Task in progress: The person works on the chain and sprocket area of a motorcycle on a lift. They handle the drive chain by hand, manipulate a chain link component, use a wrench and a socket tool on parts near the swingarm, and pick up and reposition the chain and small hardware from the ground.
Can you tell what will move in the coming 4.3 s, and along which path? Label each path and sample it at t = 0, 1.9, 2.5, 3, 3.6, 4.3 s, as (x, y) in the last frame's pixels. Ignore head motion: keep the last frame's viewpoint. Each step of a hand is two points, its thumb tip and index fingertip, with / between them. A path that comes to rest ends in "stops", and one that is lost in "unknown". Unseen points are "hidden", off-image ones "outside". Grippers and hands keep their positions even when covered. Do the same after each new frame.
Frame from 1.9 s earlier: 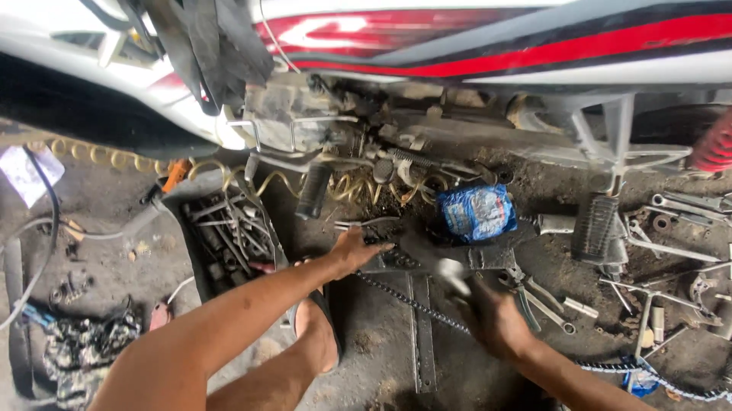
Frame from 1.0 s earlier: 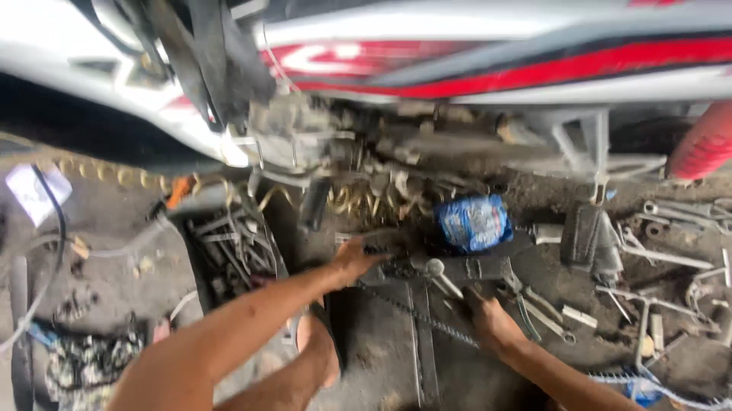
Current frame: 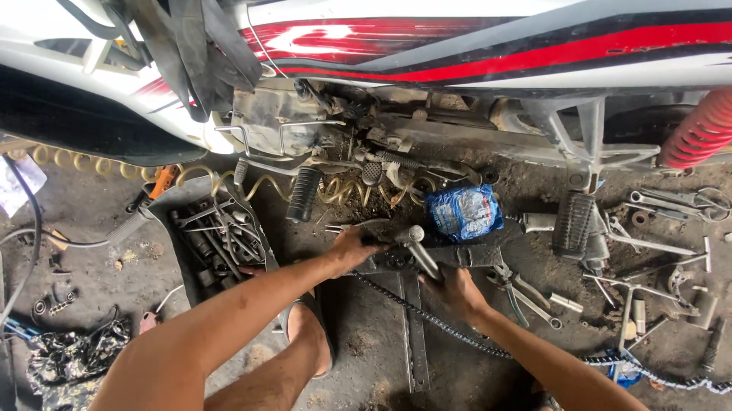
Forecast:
steel-handled hammer: (426, 259) (454, 288) (448, 293) (438, 288) (450, 269) (447, 284)
drive chain: (469, 339) (460, 336) (464, 341) (460, 335) (464, 337) (453, 322)
left hand: (384, 249)/(381, 237) (376, 247)/(363, 248) (373, 259)/(371, 238) (372, 254)/(368, 240) (391, 249)/(364, 244) (384, 248)/(368, 239)
right hand: (423, 278)/(434, 280) (465, 305)/(465, 289) (457, 310)/(457, 298) (446, 303)/(450, 296) (457, 291)/(462, 283) (455, 305)/(457, 291)

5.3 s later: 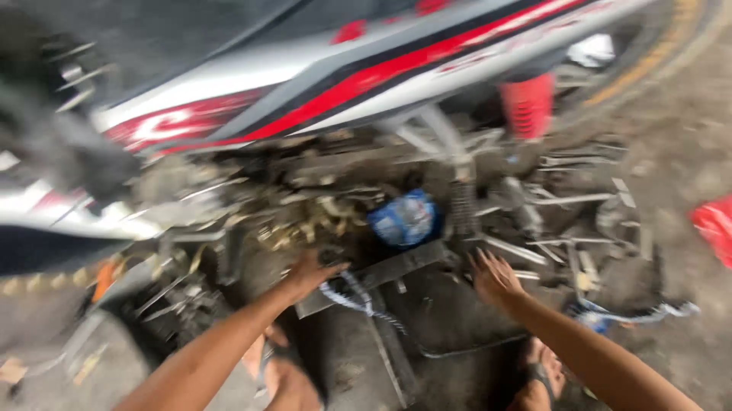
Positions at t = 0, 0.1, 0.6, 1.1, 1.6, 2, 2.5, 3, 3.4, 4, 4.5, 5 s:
drive chain: (457, 352) (383, 294) (383, 294) (383, 294) (383, 294) (383, 294) (383, 294) (383, 294) (383, 294) (449, 355) (453, 355) (489, 299)
dark-handled pliers: hidden hidden hidden hidden (395, 248) (342, 266) (348, 287) (348, 283) (350, 277) (335, 365) (326, 340) (302, 314)
small metal punch pin: hidden hidden hidden hidden hidden (302, 217) (331, 261) (332, 267) (355, 250) hidden hidden hidden
left hand: (348, 266)/(328, 248) (348, 264)/(325, 247) (268, 328)/(250, 313) (255, 396)/(250, 390) (215, 336)/(211, 326) (301, 237)/(295, 218) (323, 272)/(325, 253) (329, 284)/(323, 253) (348, 335)/(345, 288) (311, 370)/(335, 340) (306, 341)/(319, 318) (282, 333)/(297, 284)
right hand: (477, 271)/(474, 247) (476, 280)/(473, 258) (419, 280)/(414, 266) (302, 329)/(296, 311) (401, 262)/(395, 227) (344, 297)/(351, 258) (344, 307)/(343, 277) (345, 297)/(343, 276) (341, 287)/(342, 263) (364, 298)/(361, 265) (367, 285)/(365, 274) (367, 289)/(364, 283)

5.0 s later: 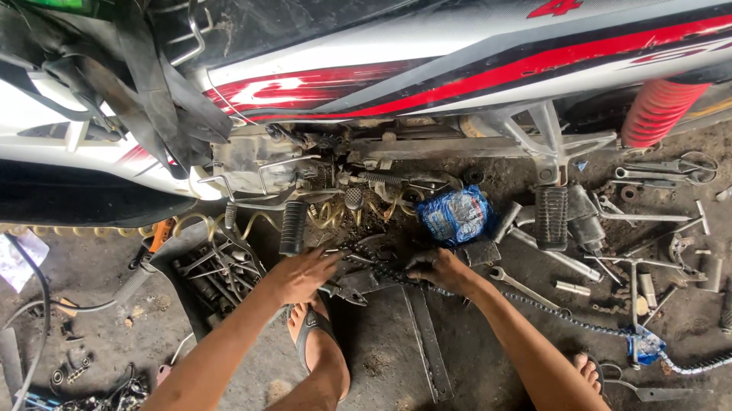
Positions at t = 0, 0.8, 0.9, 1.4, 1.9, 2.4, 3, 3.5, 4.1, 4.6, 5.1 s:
steel-handled hammer: (542, 248) (542, 248) (542, 248) (542, 248) (537, 245) (537, 243) (458, 265) (429, 283) (429, 275) (443, 264) (431, 262)
drive chain: (532, 304) (535, 306) (536, 305) (533, 302) (533, 302) (533, 302) (533, 302) (533, 302) (533, 302) (533, 302) (516, 343)
dark-handled pliers: (341, 291) (370, 278) (370, 278) (371, 277) (372, 277) (374, 273) (374, 274) (370, 276) (371, 274) (373, 275) (378, 254)
left hand: (321, 307)/(339, 262) (363, 296)/(356, 271) (362, 297)/(356, 270) (363, 297)/(356, 269) (361, 296)/(355, 268) (359, 292)/(357, 264) (356, 287)/(359, 259) (355, 287)/(358, 263) (354, 288)/(358, 262) (356, 289)/(359, 264) (374, 267)/(370, 240)
right hand: (409, 277)/(406, 269) (416, 274)/(407, 263) (415, 272)/(409, 262) (436, 254)/(424, 248) (536, 232)/(534, 220) (552, 248)/(548, 229) (487, 300)/(488, 274) (436, 312)/(443, 305) (444, 309)/(443, 299) (440, 294)/(448, 282) (411, 276)/(420, 282)

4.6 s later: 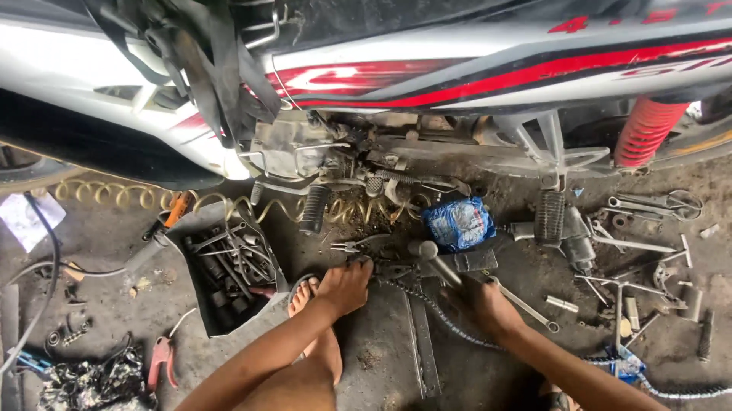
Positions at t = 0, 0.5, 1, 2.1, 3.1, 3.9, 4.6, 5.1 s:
steel-handled hammer: (446, 271) (434, 266) (428, 268) (427, 269) (441, 279) (425, 271) (431, 269) (432, 270)
drive chain: (475, 340) (514, 351) (518, 351) (517, 345) (514, 350) (511, 351) (521, 350) (524, 352)
dark-handled pliers: (381, 272) (388, 252) (393, 248) (386, 251) (385, 265) (387, 269) stops
left hand: (364, 284)/(368, 260) (383, 264)/(380, 238) (383, 262)/(390, 233) (372, 260)/(381, 235) (363, 276)/(372, 248) (373, 277)/(375, 249) (364, 283)/(373, 254) (365, 285)/(373, 255)
right hand: (446, 295)/(454, 285) (418, 276)/(426, 284) (417, 281)/(430, 286) (415, 279)/(428, 286) (425, 293)/(423, 287) (408, 279)/(409, 293) (412, 276)/(419, 290) (410, 277)/(415, 292)

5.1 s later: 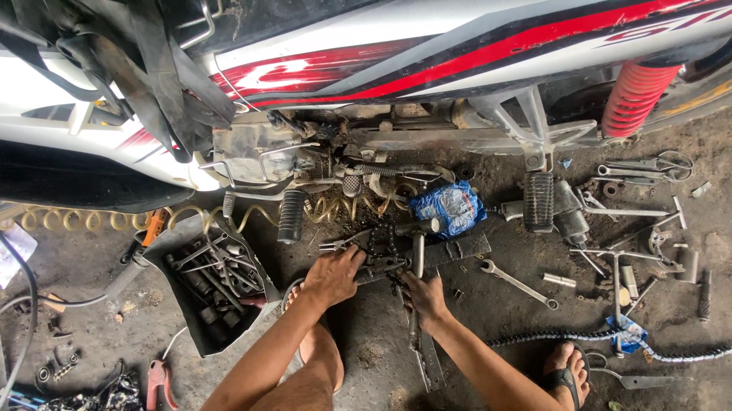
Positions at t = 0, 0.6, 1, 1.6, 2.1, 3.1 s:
steel-handled hammer: (419, 263) (417, 263) (435, 254) (430, 284) (436, 283) (430, 279)
drive chain: (515, 339) (513, 336) (466, 351) stops
dark-handled pliers: (374, 269) (373, 270) (372, 265) (371, 264) (374, 267) (356, 274)
left hand: (355, 282)/(361, 252) (348, 274)/(358, 254) (348, 271)/(357, 251) (347, 265)/(356, 248) (351, 271)/(361, 247) (334, 283)/(339, 260)
right hand: (399, 271)/(405, 285) (401, 272)/(408, 285) (428, 267)/(429, 269) (437, 302)/(440, 292) (458, 307)/(457, 300) (444, 293)/(447, 281)

